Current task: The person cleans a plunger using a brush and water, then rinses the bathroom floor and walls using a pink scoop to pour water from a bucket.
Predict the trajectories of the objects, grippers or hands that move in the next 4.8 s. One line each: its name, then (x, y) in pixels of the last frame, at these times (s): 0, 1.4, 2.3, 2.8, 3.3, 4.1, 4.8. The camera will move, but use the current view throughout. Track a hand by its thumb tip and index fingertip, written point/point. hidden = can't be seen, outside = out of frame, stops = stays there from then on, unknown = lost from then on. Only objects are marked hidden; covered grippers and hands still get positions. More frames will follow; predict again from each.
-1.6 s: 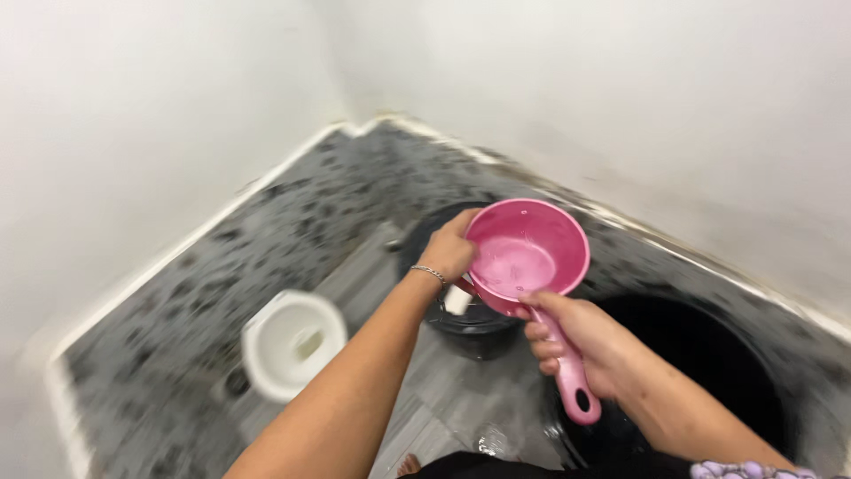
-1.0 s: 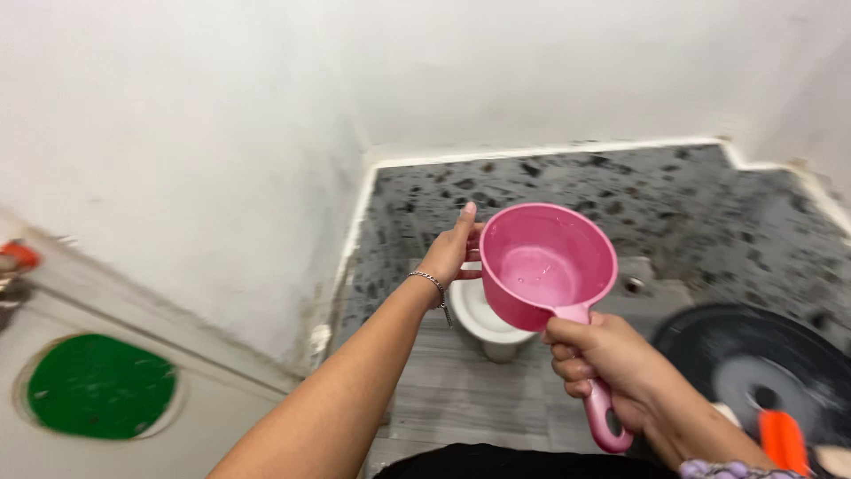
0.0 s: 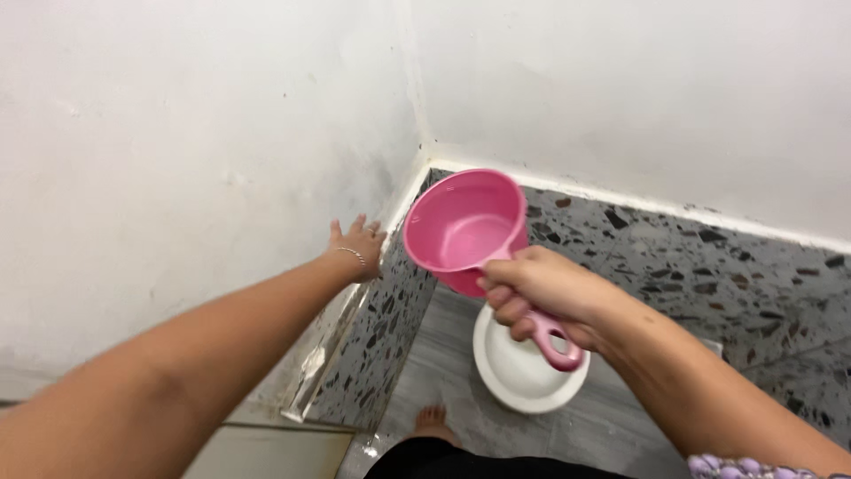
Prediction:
pink plastic water scoop: (472, 243) (437, 79) (487, 42) (521, 28) (543, 40) (606, 85) (666, 88)
left hand: (377, 269)/(381, 232) (379, 114)/(394, 96) (482, 70)/(476, 75) (523, 46)/(531, 55) (549, 54)/(554, 67) (609, 71)/(617, 79) (658, 84)/(675, 115)
right hand: (487, 281)/(489, 285) (443, 87)/(436, 89) (493, 41)/(484, 43) (523, 38)/(524, 42) (553, 43)/(542, 43) (625, 78)/(608, 86) (659, 90)/(634, 113)

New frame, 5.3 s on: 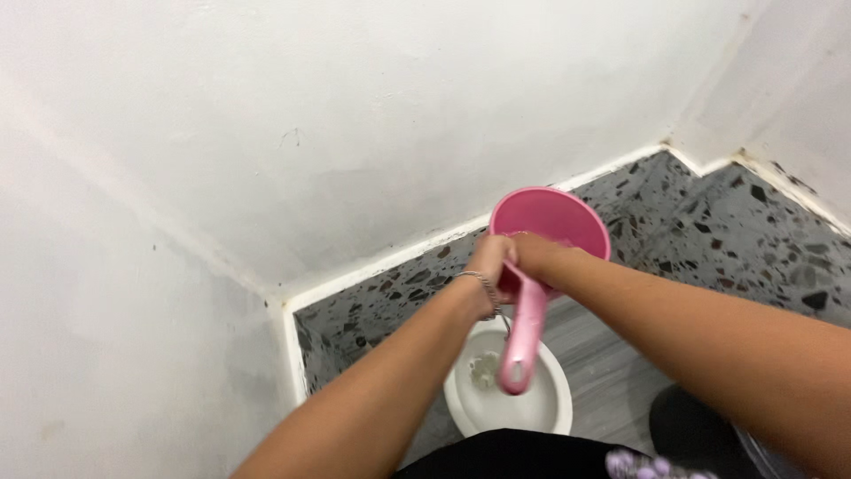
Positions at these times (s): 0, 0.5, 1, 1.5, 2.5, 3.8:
pink plastic water scoop: (545, 247) (565, 233) (561, 248) (569, 246) (589, 198) (696, 222)
left hand: (511, 249)/(510, 234) (539, 246)/(507, 214) (538, 255)/(497, 228) (545, 255)/(502, 225) (552, 207)/(548, 205) (535, 125)/(533, 130)
right hand: (494, 246)/(495, 261) (512, 235)/(514, 248) (530, 257)/(526, 245) (526, 260)/(527, 247) (618, 232)/(618, 244) (707, 220)/(688, 217)

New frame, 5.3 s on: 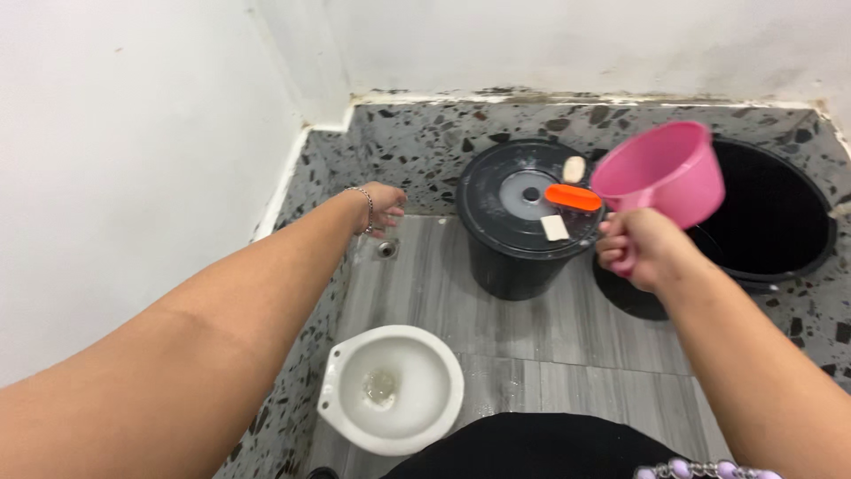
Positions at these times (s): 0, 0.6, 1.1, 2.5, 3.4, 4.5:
pink plastic water scoop: (658, 182) outside outside (679, 272) (768, 156) (790, 34)
left hand: (405, 198)/(403, 203) (606, 144)/(610, 148) (632, 132)/(631, 138) (660, 176)/(652, 157) (661, 172)/(652, 152) (582, 115)/(591, 114)
right hand: (610, 232)/(611, 218) outside outside (663, 283)/(666, 286) (773, 193)/(776, 196) (825, 84)/(835, 88)

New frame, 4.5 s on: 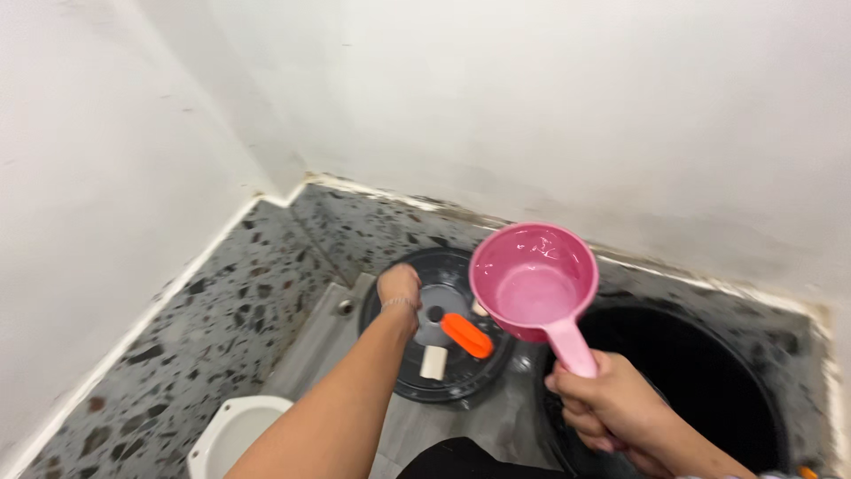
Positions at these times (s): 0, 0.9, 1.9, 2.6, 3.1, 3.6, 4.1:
pink plastic water scoop: (537, 293) (261, 264) outside (27, 117) (102, 97) (142, 98) (150, 80)
left hand: (414, 275)/(420, 277) (222, 274)/(226, 230) (48, 185)/(69, 185) (111, 140)/(114, 146) (173, 115)/(159, 116) (188, 114)/(182, 113) (205, 124)/(210, 125)
right hand: (547, 375)/(565, 383) (269, 305)/(276, 323) outside/(2, 202) (41, 122)/(42, 129) (109, 101)/(110, 105) (150, 100)/(147, 103) (158, 84)/(152, 82)

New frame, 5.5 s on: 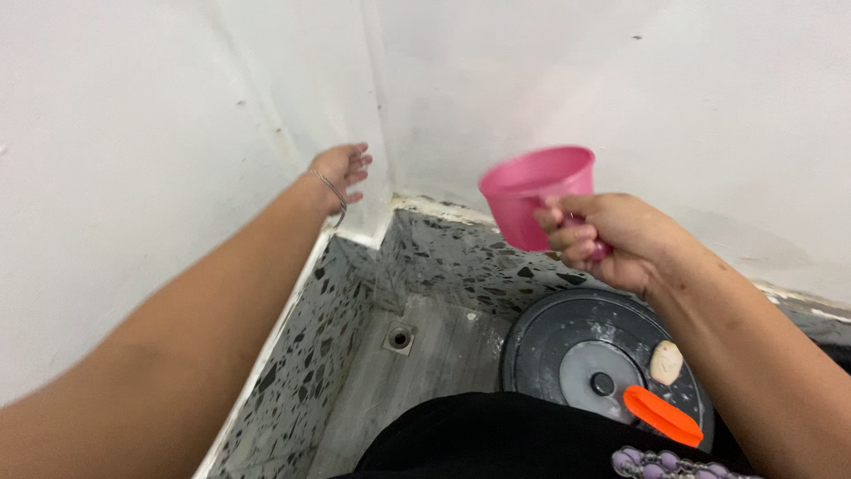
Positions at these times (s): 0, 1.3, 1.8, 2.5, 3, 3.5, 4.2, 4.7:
pink plastic water scoop: (540, 198) (604, 168) (698, 252) (719, 303) (654, 190) (543, 226) (541, 167) (566, 179)
left hand: (360, 148)/(367, 151) (465, 134)/(476, 136) (456, 111)/(465, 105) (414, 166)/(428, 151) (397, 158)/(407, 149) (333, 194)/(341, 183) (526, 166)/(558, 192) (540, 228)/(502, 148)
right hand: (557, 201)/(542, 205) (631, 166)/(617, 167) (735, 240)/(702, 234) (760, 300)/(734, 304) (714, 204)/(681, 218) (552, 226)/(560, 236) (543, 218)/(525, 228) (533, 178)/(532, 181)

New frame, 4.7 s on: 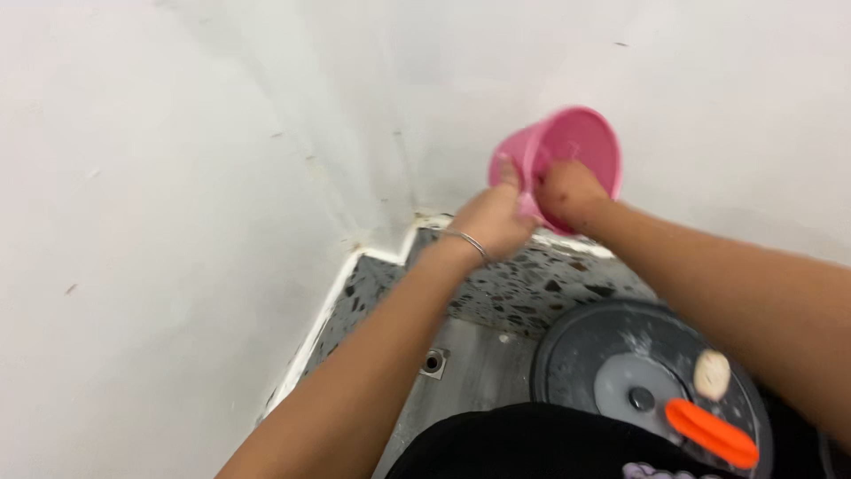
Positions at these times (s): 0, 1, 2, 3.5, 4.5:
pink plastic water scoop: (553, 169) (713, 200) outside outside outside
left hand: (532, 216)/(493, 147) (657, 243)/(634, 201) outside outside outside
right hand: (530, 176)/(531, 180) (678, 229)/(639, 255) outside outside outside

